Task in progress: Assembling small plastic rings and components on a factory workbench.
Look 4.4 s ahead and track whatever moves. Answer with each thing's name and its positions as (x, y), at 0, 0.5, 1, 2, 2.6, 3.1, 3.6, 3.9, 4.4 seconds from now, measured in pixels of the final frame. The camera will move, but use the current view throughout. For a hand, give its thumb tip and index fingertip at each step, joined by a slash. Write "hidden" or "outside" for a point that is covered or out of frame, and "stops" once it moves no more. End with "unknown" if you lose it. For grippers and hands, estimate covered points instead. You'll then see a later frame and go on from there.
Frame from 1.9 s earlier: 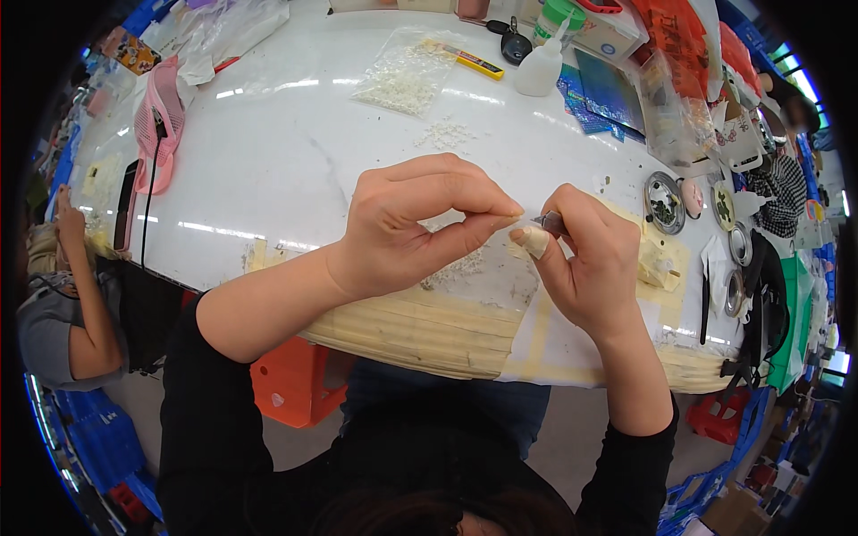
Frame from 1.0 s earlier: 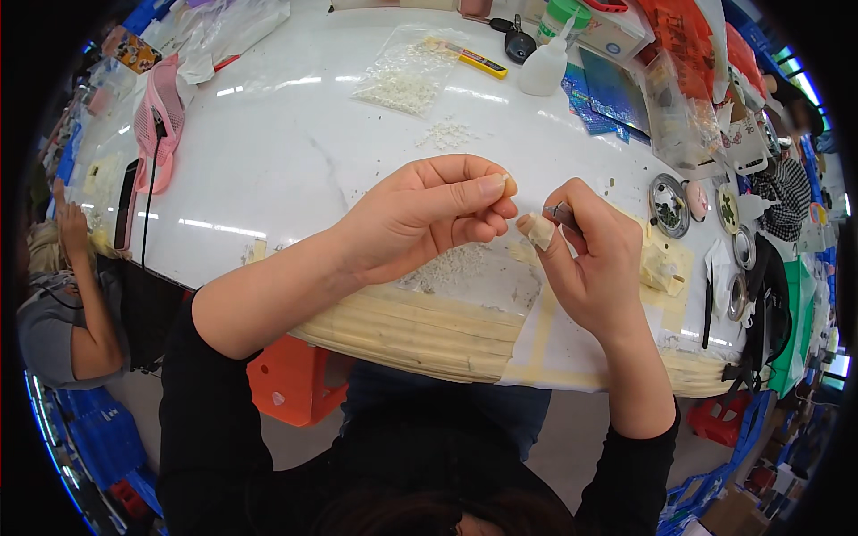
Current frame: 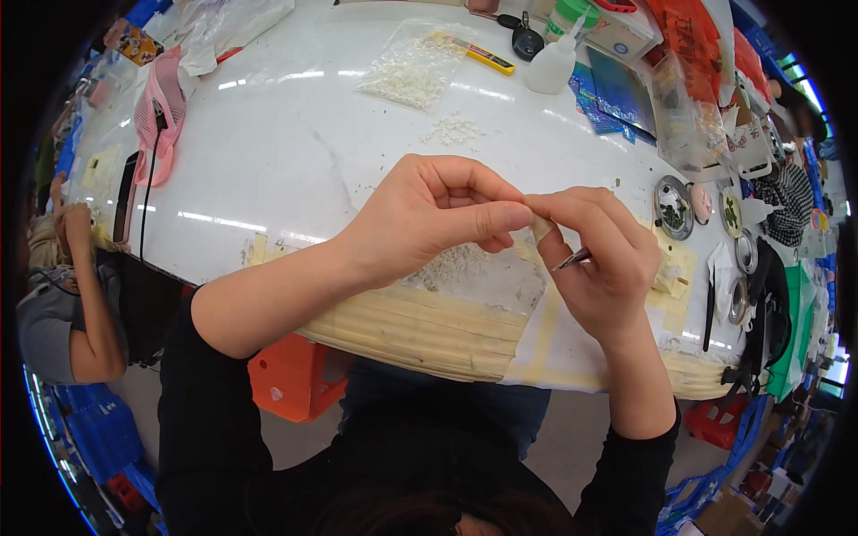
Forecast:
metal craft knife: (576, 257) (592, 247) (589, 249) (554, 206) (549, 212) (549, 211) (548, 212) (551, 209) (578, 195)
tiny white plastic part: (526, 201) (522, 199) (522, 199) (520, 195) (527, 206) (527, 207) (526, 208) (524, 205) (475, 150)
left hand: (514, 210)/(519, 210) (510, 209)/(513, 203) (509, 209)/(513, 206) (504, 191)/(510, 196) (502, 211)/(514, 205) (503, 213)/(518, 203) (501, 215)/(514, 203) (502, 215)/(511, 207) (466, 155)/(465, 151)
right hand: (550, 221)/(534, 198) (556, 232)/(530, 199) (559, 228)/(533, 198) (530, 222)/(560, 224) (530, 224)/(555, 223) (529, 224)/(555, 223) (529, 223)/(554, 224) (526, 224)/(556, 229) (545, 194)/(569, 218)

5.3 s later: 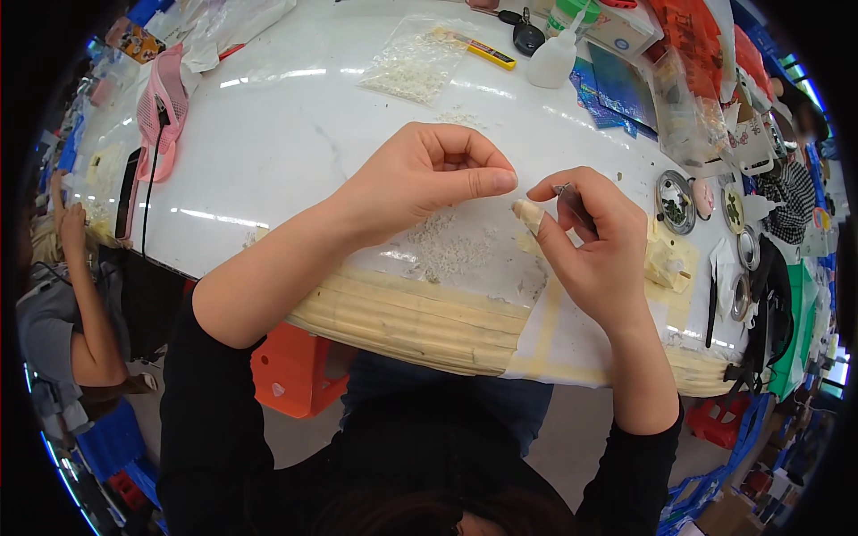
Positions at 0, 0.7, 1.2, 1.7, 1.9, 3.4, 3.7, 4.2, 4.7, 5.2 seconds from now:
metal craft knife: (571, 201) (588, 220) (583, 216) (582, 208) (556, 197) (548, 203) (548, 206) (560, 199) (576, 229) (582, 216)
tiny white plastic part: (516, 181) (527, 195) (528, 200) (527, 202) (522, 193) (524, 200) (524, 197) (523, 191) (520, 179) (522, 188)
left hand: (508, 179)/(503, 185) (509, 196)/(520, 195) (498, 209)/(519, 196) (504, 210)/(513, 203) (499, 202)/(509, 192) (498, 199)/(515, 193) unknown
right hand: (535, 211)/(546, 203) (546, 217)/(544, 198) (542, 219)/(542, 203) (541, 230)/(544, 209) (523, 220)/(552, 206) (531, 214)/(558, 211) (531, 215)/(557, 214) (535, 211)/(564, 207) (554, 219)/(528, 175) (556, 218)/(531, 180)

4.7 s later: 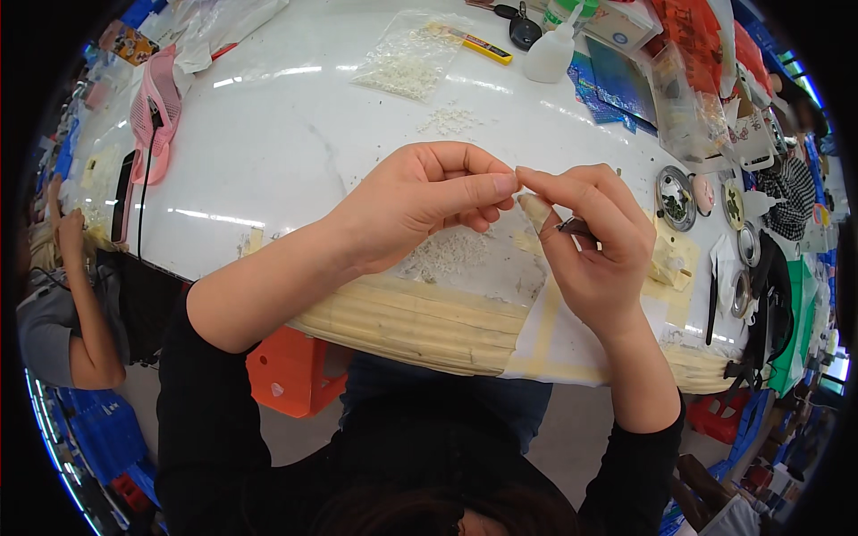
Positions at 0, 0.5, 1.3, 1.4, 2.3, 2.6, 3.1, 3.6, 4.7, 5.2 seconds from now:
metal craft knife: (575, 228) (581, 214) (567, 226) (560, 232) (547, 200) (546, 200) (545, 202) (545, 207) (543, 206) (540, 212)
tiny white plastic part: (517, 177) (520, 186) (517, 186) (515, 187) (523, 196) (521, 197) (520, 198) (522, 201) stops
left hand: (503, 178)/(513, 189) (505, 189)/(517, 199) (498, 198)/(508, 184) (496, 198)/(507, 185) (492, 194)/(514, 188) (488, 196)/(511, 189) (490, 199)/(511, 189) (488, 204)/(512, 195) stops
right hand: (552, 217)/(526, 173) (555, 216)/(528, 177) (545, 214)/(531, 182) (543, 215)/(531, 185) (531, 209)/(560, 206) (540, 209)/(563, 207) (540, 211)/(560, 208) (548, 216)/(560, 209) (534, 215)/(558, 212) (531, 220)/(554, 219)

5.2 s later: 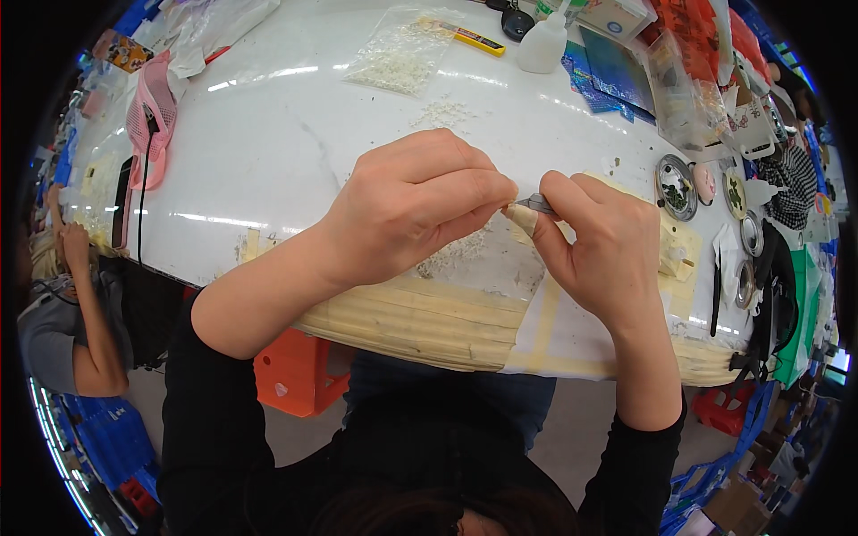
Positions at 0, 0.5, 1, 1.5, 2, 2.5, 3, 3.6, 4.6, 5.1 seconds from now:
metal craft knife: (538, 204) (559, 188) (559, 185) (556, 185) (579, 189) (583, 215) (576, 225) (570, 231) (544, 199) (543, 201)
tiny white plastic part: (515, 198) (446, 115) hidden hidden hidden hidden hidden hidden hidden hidden
tiny white plastic part: hidden hidden hidden (470, 191) (509, 176) (518, 183) (518, 189) (516, 191) (520, 196) (520, 198)
left hand: (483, 200)/(505, 188) (439, 119)/(435, 115) (448, 209)/(437, 203) (459, 191)/(453, 182) (496, 176)/(490, 184) (503, 182)/(506, 193) (499, 202)/(509, 191) (495, 203)/(504, 194) (489, 199)/(511, 187) (487, 198)/(511, 189)
right hand: (528, 212)/(552, 211) (532, 192)/(576, 203) (540, 196)/(569, 195) (542, 198)/(568, 196) (544, 205)/(547, 189) (542, 213)/(533, 187) (543, 209)/(535, 187) (539, 218)/(536, 195) (512, 209)/(549, 210) (518, 212)/(549, 214)

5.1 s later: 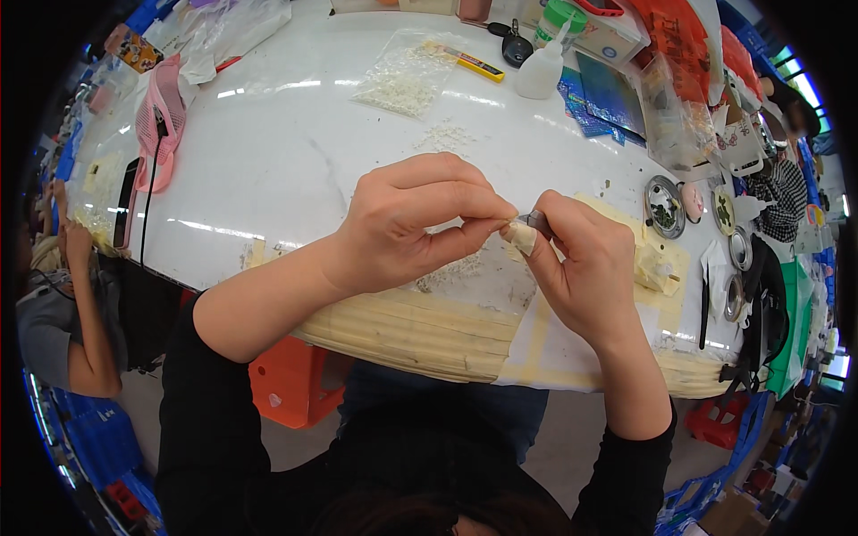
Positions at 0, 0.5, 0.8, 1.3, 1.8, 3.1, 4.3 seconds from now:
metal craft knife: (536, 221) (537, 227) (539, 225) (538, 223) (538, 226) (576, 241) (572, 243)
tiny white plastic part: (515, 218) (516, 225) (513, 220) (515, 222) (515, 223) (510, 211) (505, 202)
right hand: (513, 231)/(541, 234) (524, 237)/(540, 239) (523, 237)/(544, 236) (518, 235)/(545, 233) (522, 238)/(542, 239) (537, 234)/(524, 209) (545, 234)/(514, 201)

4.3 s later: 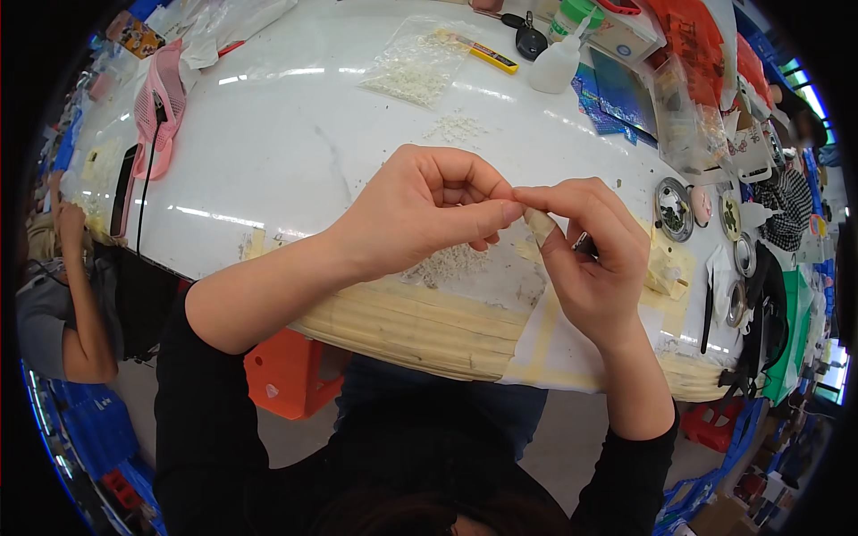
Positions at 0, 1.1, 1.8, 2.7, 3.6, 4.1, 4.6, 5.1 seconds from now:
metal craft knife: (585, 244) (548, 199) (542, 214) (547, 215) (542, 217) (541, 217) (546, 215) (555, 209)
tiny white plastic part: (517, 198) (509, 199) (517, 214) (516, 212) (515, 216) (514, 209) (513, 202) (473, 152)
left hand: (510, 212)/(511, 212) (501, 205)/(493, 209) (497, 212)/(502, 209) (494, 214)/(500, 208) (485, 214)/(503, 209) unknown
right hand: (556, 232)/(528, 197) (517, 237)/(542, 205) (527, 226)/(557, 226) (531, 225)/(558, 226) (529, 226)/(556, 228) (532, 225)/(555, 227) (536, 225)/(560, 229) (529, 222)/(566, 225)

